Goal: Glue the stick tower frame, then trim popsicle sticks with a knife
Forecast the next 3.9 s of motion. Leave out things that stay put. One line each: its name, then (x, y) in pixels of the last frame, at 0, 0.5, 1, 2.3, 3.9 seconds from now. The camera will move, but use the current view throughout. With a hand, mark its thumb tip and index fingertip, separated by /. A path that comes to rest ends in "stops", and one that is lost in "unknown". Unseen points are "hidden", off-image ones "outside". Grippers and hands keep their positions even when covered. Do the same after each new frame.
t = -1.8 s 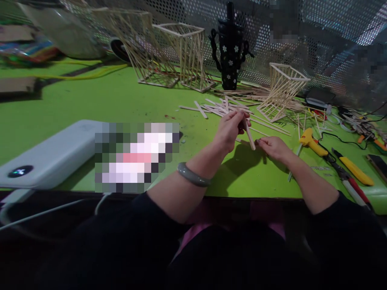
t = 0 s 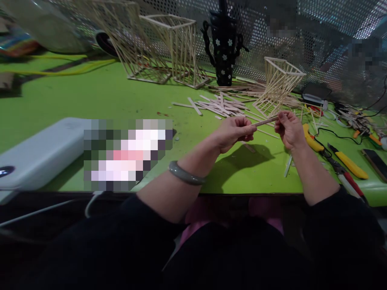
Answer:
wooden popsicle stick: (265, 122) (272, 124) (273, 121) (275, 122) (276, 123)
left hand: (260, 130)/(250, 130) (263, 132)/(250, 133) (257, 130)/(259, 133) stops
right hand: (275, 110)/(280, 115) (270, 113)/(269, 122) (267, 116)/(266, 121) (273, 116)/(271, 120) (271, 119)/(267, 121)

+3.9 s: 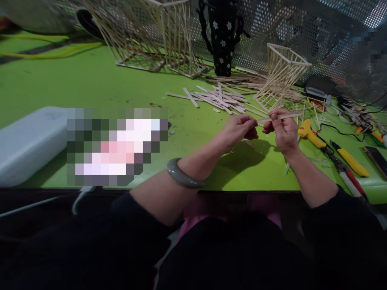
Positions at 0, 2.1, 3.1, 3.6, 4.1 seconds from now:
wooden popsicle stick: (278, 118) (235, 157) (236, 158) (233, 160) (213, 156)
left hand: (256, 121)/(257, 127) (232, 161)/(238, 156) (233, 163)/(238, 158) (231, 167)/(239, 166) (222, 163)/(226, 155)
right hand: (273, 113)/(269, 116) (272, 136)/(269, 137) (258, 136)/(257, 137) (252, 170)/(248, 157) (231, 205)/(223, 183)

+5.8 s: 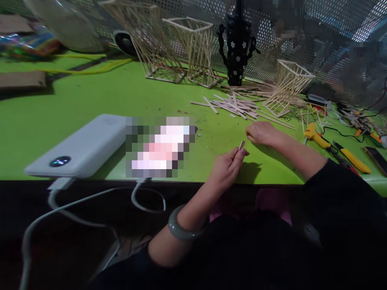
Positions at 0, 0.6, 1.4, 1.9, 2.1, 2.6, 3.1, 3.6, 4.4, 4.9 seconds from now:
yellow and black utility knife: (353, 159) (353, 159) (353, 159) (353, 159) (353, 159) (353, 159) (353, 159) (353, 159) (353, 159) (346, 152)
wooden popsicle stick: (241, 148) (253, 147) (261, 137) stops
wooden popsicle stick: hidden hidden hidden hidden (242, 117) (249, 156) (258, 159) (256, 161) (240, 163) (253, 152)
left hand: (245, 150)/(248, 158) (251, 155)/(253, 164) (257, 163)/(250, 176) (257, 162)/(251, 174) (251, 155)/(251, 163) (241, 146)/(236, 147) (249, 153)/(248, 157) (245, 157)/(246, 160) (244, 148)/(246, 146) (254, 149)/(259, 153)
right hand: (250, 134)/(251, 137) (253, 143)/(252, 147) (218, 105)/(220, 107) unknown

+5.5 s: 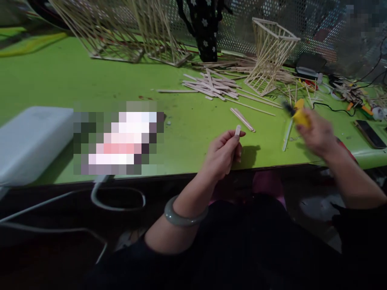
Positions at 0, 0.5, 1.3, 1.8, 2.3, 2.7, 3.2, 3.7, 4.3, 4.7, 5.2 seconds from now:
yellow and black utility knife: (300, 118) (257, 136) (279, 115) (254, 132) (279, 105) (249, 118) (232, 120) (256, 151) (239, 121) (238, 124) (241, 121)
wooden popsicle stick: (237, 136) (237, 136) (237, 132) (236, 134) (238, 136) (240, 134) (241, 135) (237, 133) (246, 138) stops
left hand: (243, 134)/(244, 136) (243, 132)/(243, 139) (241, 133)/(243, 137) (243, 132)/(245, 138) (242, 135)/(245, 139) (243, 133)/(246, 139) (245, 135)/(248, 141) (242, 131)/(243, 139) (246, 140)/(251, 145) (245, 140)/(248, 146) (245, 139)/(248, 144)
right hand: (296, 122)/(298, 111) (257, 142)/(258, 133) (277, 124)/(279, 114) (256, 139)/(256, 130) (276, 116)/(279, 116) (247, 128)/(255, 122) (241, 127)/(250, 127) (253, 159)/(263, 156) (244, 132)/(251, 135) (251, 132)/(253, 132) (243, 131)/(253, 132)

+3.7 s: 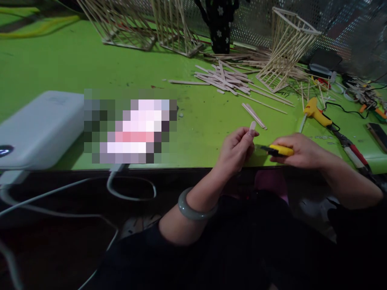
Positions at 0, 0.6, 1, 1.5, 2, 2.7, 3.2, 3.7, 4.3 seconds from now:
yellow and black utility knife: (279, 150) (270, 119) (262, 123) (268, 120) (276, 120) (274, 130) (273, 130) (275, 131) (276, 117)
wooden popsicle stick: (252, 130) (259, 135) (259, 134) (257, 134) (258, 134) (254, 133) (252, 131) (252, 131) (257, 131)
left hand: (258, 128)/(256, 137) (259, 137)/(263, 143) (259, 138)/(261, 144) (258, 136)/(260, 142) (258, 138)/(262, 143) (256, 135)/(257, 143) (256, 135)/(258, 141) (255, 133)/(259, 138) (261, 134)/(257, 144)
right hand: (267, 157)/(276, 155) (258, 129)/(264, 132) (264, 129)/(265, 130) (257, 128)/(266, 130) (268, 127)/(272, 130) (281, 134)/(275, 129) (283, 129)/(276, 124) (282, 136)/(274, 130) (263, 126)/(268, 125)

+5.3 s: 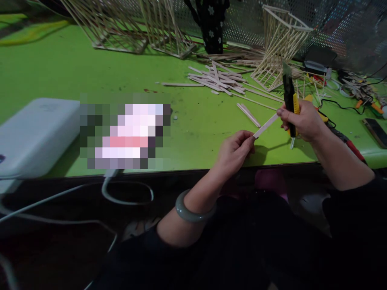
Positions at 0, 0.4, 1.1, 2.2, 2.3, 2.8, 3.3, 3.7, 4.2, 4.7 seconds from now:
yellow and black utility knife: (291, 103) (272, 111) (327, 84) (283, 99) (277, 97) (287, 108) (264, 108) (269, 112) stops
wooden popsicle stick: (247, 115) (247, 115) (247, 115) (247, 115) (247, 115) (247, 115) (247, 115) (251, 112) (227, 122) (224, 124)
wooden popsicle stick: (250, 114) (250, 114) (250, 114) (250, 114) (250, 114) (250, 114) (250, 114) (251, 110) (217, 116) (213, 120)
wooden popsicle stick: (266, 126) (258, 130) (277, 102) (254, 123) (257, 127) (256, 125) (232, 115) (229, 121) (225, 117) (223, 119)
left hand: (255, 138)/(256, 142) (259, 135)/(255, 145) (249, 128)/(249, 135) (256, 133)/(255, 143) (257, 135)/(256, 145) (253, 135)/(256, 142) (238, 123)/(242, 129) (240, 131)/(237, 129) (238, 120)/(241, 121) (237, 119)/(241, 127)
right hand: (269, 111)/(281, 114) (256, 122)/(265, 127) (293, 93)/(296, 99) (261, 111)/(262, 108) (258, 111)/(262, 111) (276, 116)/(279, 116) (259, 115)/(261, 111) (261, 117)/(258, 117) (238, 129)/(240, 122) (256, 95)/(254, 95)

